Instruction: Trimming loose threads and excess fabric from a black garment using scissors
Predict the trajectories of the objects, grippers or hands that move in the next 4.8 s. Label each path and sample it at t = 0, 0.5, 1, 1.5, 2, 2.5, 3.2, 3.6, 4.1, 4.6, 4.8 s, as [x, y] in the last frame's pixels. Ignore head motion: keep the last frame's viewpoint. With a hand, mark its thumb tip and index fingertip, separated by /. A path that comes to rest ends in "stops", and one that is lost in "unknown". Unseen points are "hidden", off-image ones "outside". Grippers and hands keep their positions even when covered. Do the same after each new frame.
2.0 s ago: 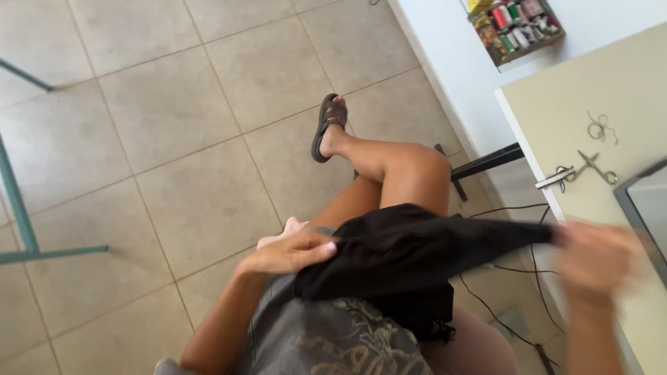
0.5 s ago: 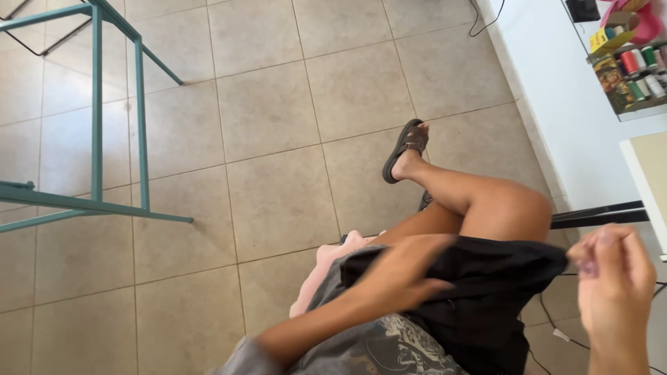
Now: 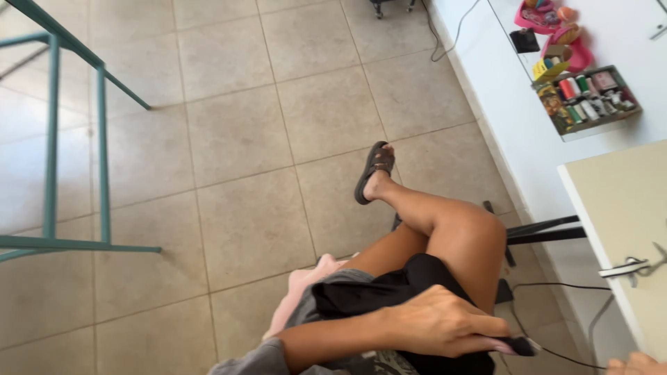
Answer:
black garment: [417, 297] [433, 300] [438, 291] [452, 302] [444, 296] [461, 301] [463, 298] [462, 304] [450, 310] [448, 305] [447, 301]
left hand: [502, 345]/[504, 339] [487, 324]/[467, 302] outside/[495, 364] [483, 271]/[486, 275] [472, 257]/[476, 263] [464, 268]/[467, 272] [487, 284]/[488, 309] [483, 287]/[497, 304] [492, 293]/[496, 297] [479, 266]/[481, 273] [475, 254]/[460, 276]
right hand: [556, 361]/[557, 363] [523, 355]/[567, 364] outside outside [465, 286]/[480, 261] [542, 316]/[547, 303] [534, 306]/[540, 308] [516, 312]/[520, 314] [556, 344]/[544, 371] [547, 281]/[546, 280] [533, 282]/[532, 278]

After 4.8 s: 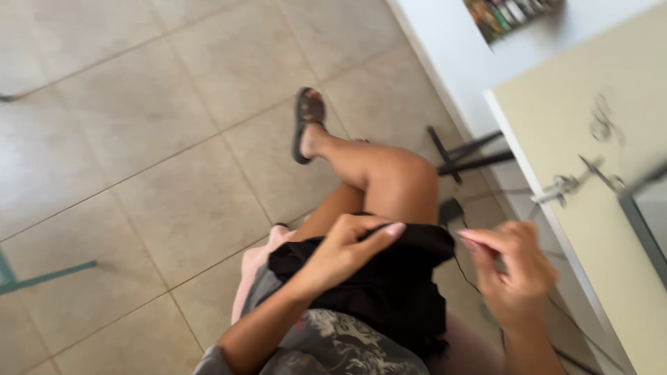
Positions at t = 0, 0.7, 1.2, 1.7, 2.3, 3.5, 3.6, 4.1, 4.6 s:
black garment: [380, 286] [388, 279] [385, 277] [388, 275] [415, 272] [414, 272] [413, 272] [396, 263] [397, 264]
left hand: [403, 226]/[391, 253] [408, 239]/[366, 256] [412, 243]/[378, 265] [414, 243]/[378, 265] [357, 274]/[340, 283] [414, 273]/[421, 268] [415, 269]/[419, 278] [417, 258]/[376, 271] [417, 251]/[379, 266]
right hand: [467, 238]/[466, 233] [445, 248]/[434, 233] [434, 252]/[438, 249] [469, 243]/[447, 222] [580, 273]/[562, 284] [573, 296]/[563, 311] [575, 276]/[561, 285] [425, 282]/[438, 268] [439, 273]/[439, 270]

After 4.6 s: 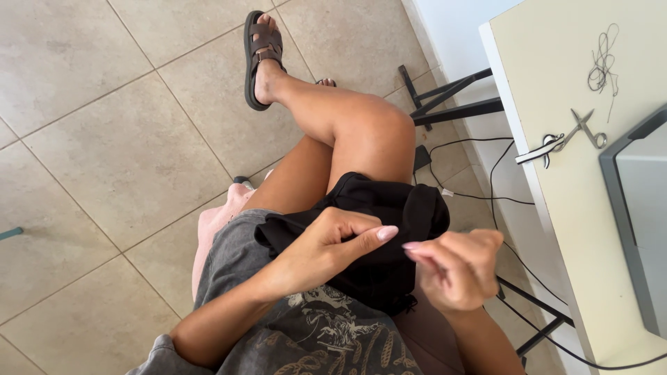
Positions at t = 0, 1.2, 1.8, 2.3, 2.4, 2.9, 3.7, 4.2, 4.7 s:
black garment: [370, 245] [360, 256] [365, 239] [373, 236] [371, 234] [371, 238] [376, 231] [377, 235] [364, 236]
left hand: [394, 230]/[349, 247] [378, 230]/[366, 246] [331, 231]/[337, 227] [331, 234]/[337, 232] [329, 231]/[335, 229] [345, 219]/[353, 218] [330, 232]/[321, 244] [309, 237]/[301, 228] [309, 244]/[314, 224]
right hand: [415, 246]/[415, 242] [447, 225]/[440, 224] outside unknown

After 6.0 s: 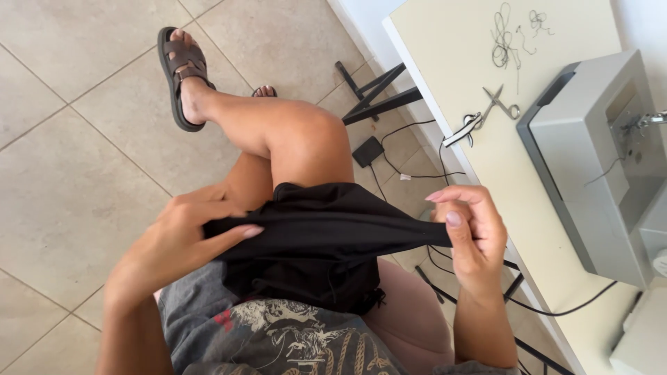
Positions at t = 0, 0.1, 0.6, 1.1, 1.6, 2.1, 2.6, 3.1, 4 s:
black garment: [318, 242] [316, 242] [310, 252] [314, 250] [317, 245] stops
left hand: [260, 230]/[253, 227] [289, 223]/[282, 204] [375, 254]/[365, 252] [333, 251]/[325, 255] [303, 258]/[296, 257] [284, 268]/[279, 261] [280, 270]/[282, 257] [276, 257]/[278, 258] [275, 255]/[281, 252]
right hand: [449, 213]/[436, 200] [444, 217]/[429, 203] [442, 213]/[443, 202] [453, 209]/[454, 200] [471, 206]/[474, 198] [484, 203]/[487, 196] [488, 200]/[492, 193] [493, 206]/[495, 199] [493, 222]/[493, 214]

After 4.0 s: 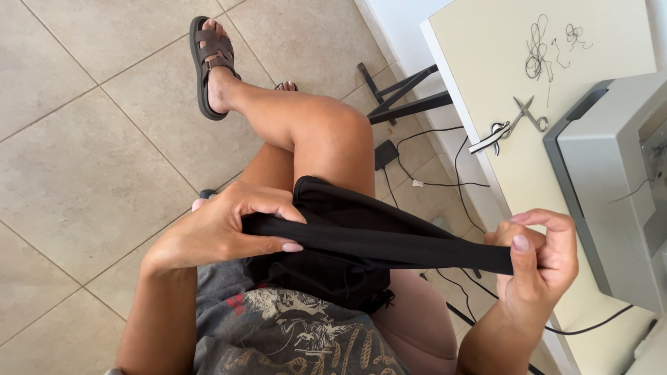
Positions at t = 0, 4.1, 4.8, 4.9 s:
black garment: [339, 242] [329, 239] [327, 263] [322, 263]
left hand: [304, 249]/[310, 247] [186, 289]/[159, 335] [219, 260]/[176, 284] [231, 249]/[215, 264]
right hand: [519, 236]/[518, 228] [457, 169]/[453, 172] [459, 202]/[455, 217] [455, 212]/[449, 224]

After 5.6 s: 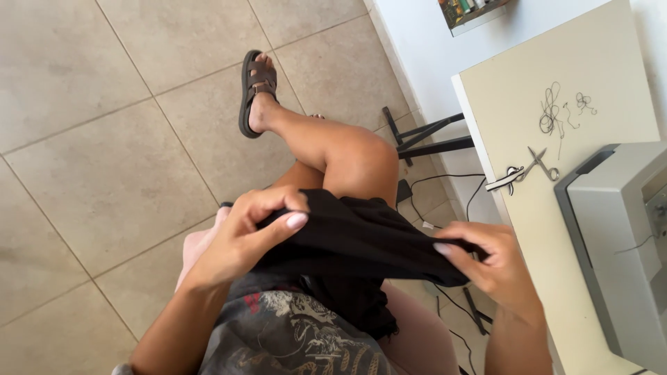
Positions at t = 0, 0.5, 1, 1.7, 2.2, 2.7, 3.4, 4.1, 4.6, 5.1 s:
black garment: [349, 250] [348, 254] [346, 250] [334, 241] [352, 246] [334, 233] [338, 228] [327, 247] [325, 237] [330, 246]
left hand: [304, 216]/[300, 230] [259, 215]/[250, 236] [285, 226]/[277, 244] [412, 251]/[415, 246] [376, 240]/[365, 244] [433, 268]/[437, 269] [417, 246]/[434, 255] [319, 242]/[320, 238] [322, 242]/[331, 250] [221, 215]/[228, 225]
right hand: [443, 245]/[432, 249] [487, 227]/[489, 250] [484, 238]/[474, 246] [456, 255]/[439, 248] [478, 263]/[474, 248] [456, 259]/[451, 256] [486, 254]/[486, 263] [414, 261]/[418, 246] [349, 249]/[351, 241] [452, 306]/[465, 309]

